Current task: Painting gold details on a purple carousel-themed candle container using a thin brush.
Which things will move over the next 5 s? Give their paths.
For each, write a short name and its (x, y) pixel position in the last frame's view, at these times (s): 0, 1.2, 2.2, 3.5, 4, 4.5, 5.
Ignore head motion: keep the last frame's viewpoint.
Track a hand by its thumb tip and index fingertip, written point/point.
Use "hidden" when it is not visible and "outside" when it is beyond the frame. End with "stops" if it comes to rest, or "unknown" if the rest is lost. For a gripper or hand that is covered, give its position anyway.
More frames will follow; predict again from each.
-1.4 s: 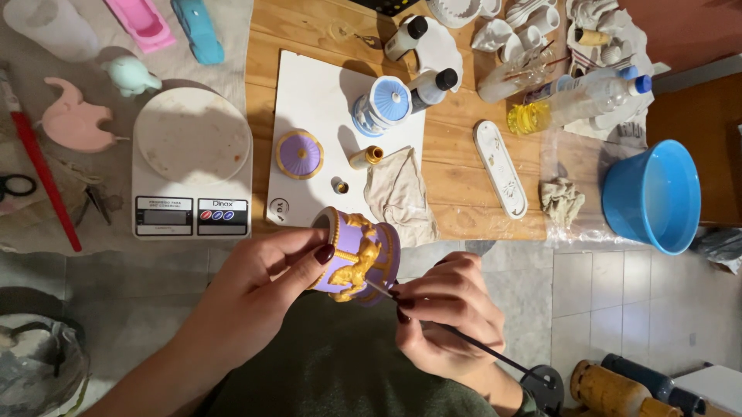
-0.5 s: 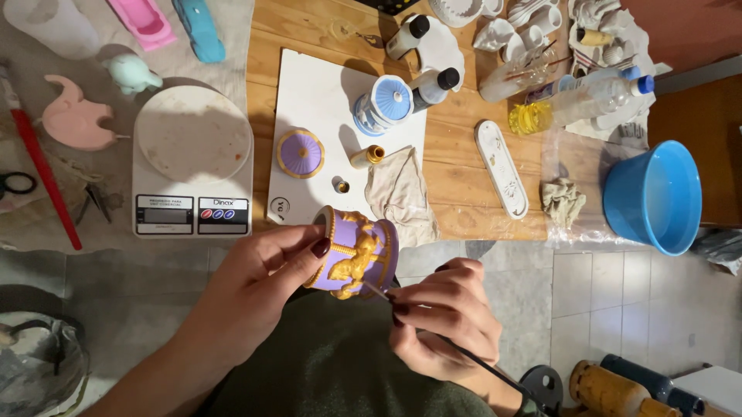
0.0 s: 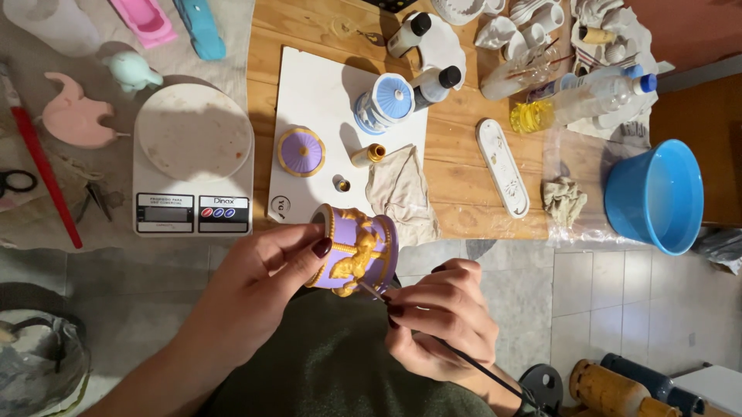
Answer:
purple and gold carousel candle container: (354, 251) (283, 214) (296, 210) (356, 234) (356, 235) (328, 218) (286, 193)
thin black paintbrush: (450, 346) (378, 198) (401, 187) (454, 365) (462, 363) (511, 310) (419, 189)
left hand: (323, 257)/(343, 252) (245, 223)/(264, 209) (257, 222)/(276, 209) (321, 297)/(328, 238) (336, 303)/(345, 241) (295, 282)/(298, 222) (267, 237)/(269, 186)
right hand: (397, 302)/(404, 309) (361, 196)/(361, 194) (383, 191)/(382, 184) (422, 340)/(448, 332) (425, 341)/(443, 333) (471, 291)/(483, 283) (408, 179)/(410, 174)

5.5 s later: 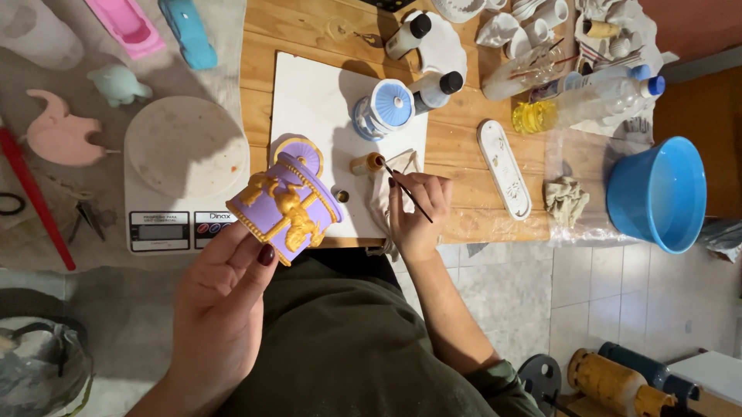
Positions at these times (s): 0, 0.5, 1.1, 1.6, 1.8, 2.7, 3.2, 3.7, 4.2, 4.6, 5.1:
purple and gold carousel candle container: (285, 210) (291, 214) (333, 236) (334, 235) (336, 235) (316, 227) (311, 225) (312, 225) (326, 231) stops
thin black paintbrush: (407, 192) (435, 198) (447, 361) (452, 363) (453, 363) (448, 213) (405, 192) (415, 190) (453, 347) (445, 354) (446, 354)
left hand: (268, 257)/(271, 210) (271, 263)/(275, 212) (305, 287)/(313, 235) (308, 291)/(315, 240) (308, 290)/(316, 241) (292, 285)/(298, 243) (287, 280)/(274, 296) (286, 282)/(259, 312) (298, 281)/(305, 233) (302, 280)/(313, 234) (302, 283)/(314, 233)
right hand: (396, 184)/(396, 175) (420, 191)/(423, 185) (401, 326)/(418, 334) (406, 325)/(425, 334) (407, 327)/(424, 335) (430, 206)/(435, 201) (395, 187)/(393, 179) (402, 185)/(403, 178) (409, 315)/(429, 321) (396, 319)/(414, 325) (396, 322)/(413, 328)

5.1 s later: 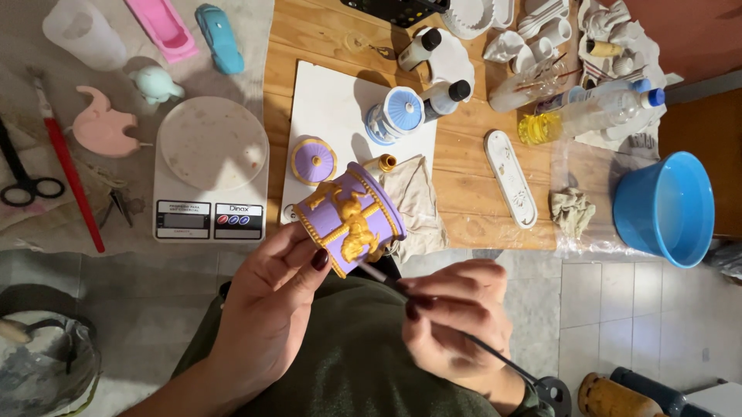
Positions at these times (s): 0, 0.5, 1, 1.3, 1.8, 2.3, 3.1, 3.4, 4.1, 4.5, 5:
purple and gold carousel candle container: (350, 218) (347, 216) (350, 215) (345, 213) (321, 206) (317, 210) (320, 211) (320, 212) (350, 246) (339, 241) (338, 240)
thin black paintbrush: (454, 327) (461, 323) (459, 323) (452, 328) (499, 220) (426, 186) (424, 186) (427, 187) (469, 272) (447, 298) (443, 298)
left hand: (322, 260)/(334, 216) (325, 263)/(337, 222) (330, 268)/(337, 226) (330, 268)/(338, 229) (306, 248)/(309, 213) (298, 237)/(298, 214) (304, 238)/(308, 212) (306, 238)/(308, 210) (333, 261)/(347, 242) (333, 265)/(342, 254) (333, 265)/(348, 245)
right hand: (408, 298)/(424, 301) (411, 295)/(427, 297) (412, 297)/(428, 302) (408, 301)/(426, 304) (475, 206)/(482, 203) (413, 179)/(415, 174) (408, 179)/(410, 172) (414, 182)/(416, 175) (418, 267)/(414, 258) (396, 285)/(393, 276) (395, 286)/(388, 276)

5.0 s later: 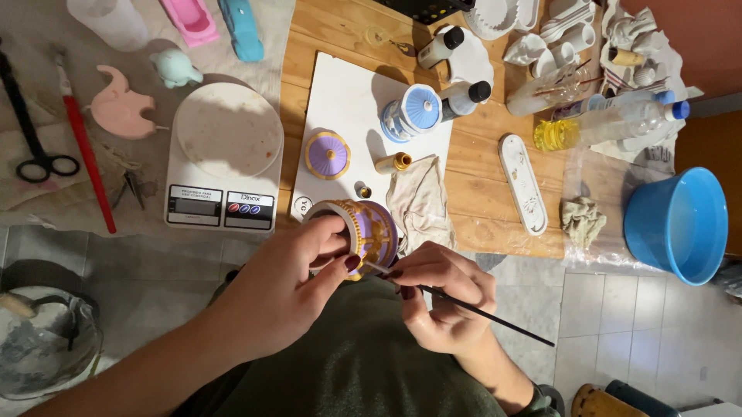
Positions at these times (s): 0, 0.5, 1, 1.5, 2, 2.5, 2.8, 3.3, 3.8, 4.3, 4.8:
purple and gold carousel candle container: (354, 237) (355, 238) (355, 238) (357, 240) (363, 249) stops
right hand: (409, 288)/(403, 278) (409, 288)/(404, 278) (404, 290)/(398, 282) (403, 290)/(400, 282) (406, 284)/(403, 277) (403, 285)/(402, 277) (406, 283)/(404, 276) (408, 284)/(405, 275) (411, 279)/(409, 272) (417, 279)/(418, 269) (412, 281)/(412, 273)

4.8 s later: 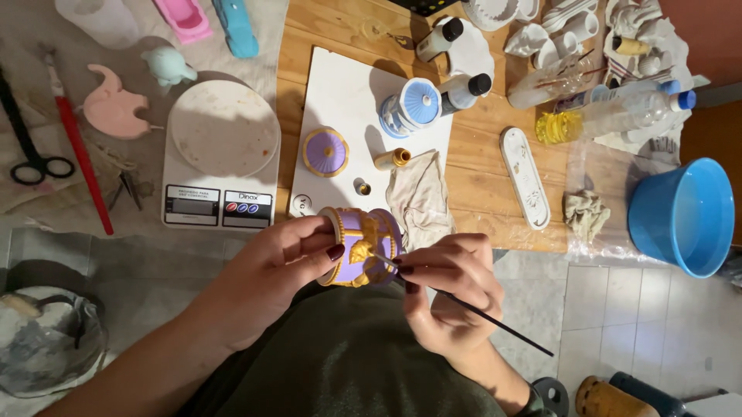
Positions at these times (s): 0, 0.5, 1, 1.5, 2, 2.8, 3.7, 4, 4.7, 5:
purple and gold carousel candle container: (358, 246) (358, 243) (366, 238) (367, 237) (377, 241) (387, 200) (330, 216) (332, 219) (336, 224) (344, 216)
thin black paintbrush: (461, 303) (469, 299) (471, 312) (492, 310) (457, 250) (497, 225) (397, 208) (391, 205) (395, 208) (451, 215)
left hand: (335, 255)/(360, 233) (329, 258)/(350, 229) (332, 267)/(354, 228) (329, 267)/(354, 226) (340, 249)/(363, 225) (390, 251)/(367, 172) (330, 245)/(322, 186) (330, 249)/(324, 189) (333, 259)/(332, 194) (339, 257)/(340, 193)
right hand: (408, 278)/(408, 270) (420, 276)/(421, 268) (424, 279)/(437, 279) (447, 281)/(457, 271) (393, 301)/(439, 222) (480, 231)/(502, 177) (385, 204)/(386, 199) (380, 203)/(381, 198) (382, 205)/(383, 201) (431, 211)/(432, 204)

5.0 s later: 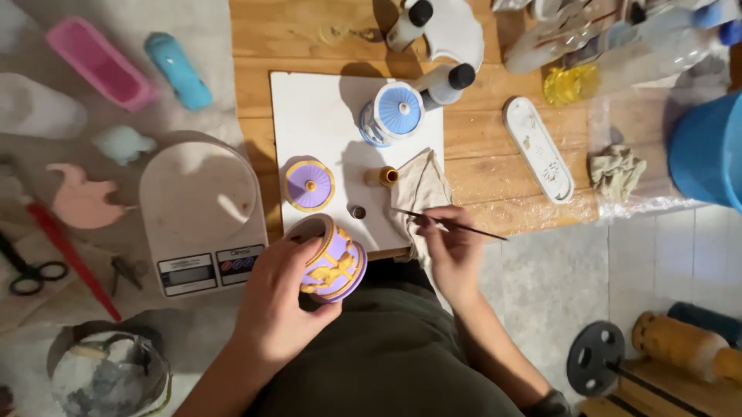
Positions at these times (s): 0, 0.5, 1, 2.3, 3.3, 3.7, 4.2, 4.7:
purple and gold carousel candle container: (328, 258) (403, 303) outside outside outside (465, 401) outside (437, 381)
thin black paintbrush: (451, 225) outside outside outside outside outside outside outside
left hand: (333, 299)/(316, 239) (387, 341)/(389, 340) outside outside outside outside outside outside/(390, 400)
right hand: (429, 224)/(428, 216) outside outside outside outside outside outside outside

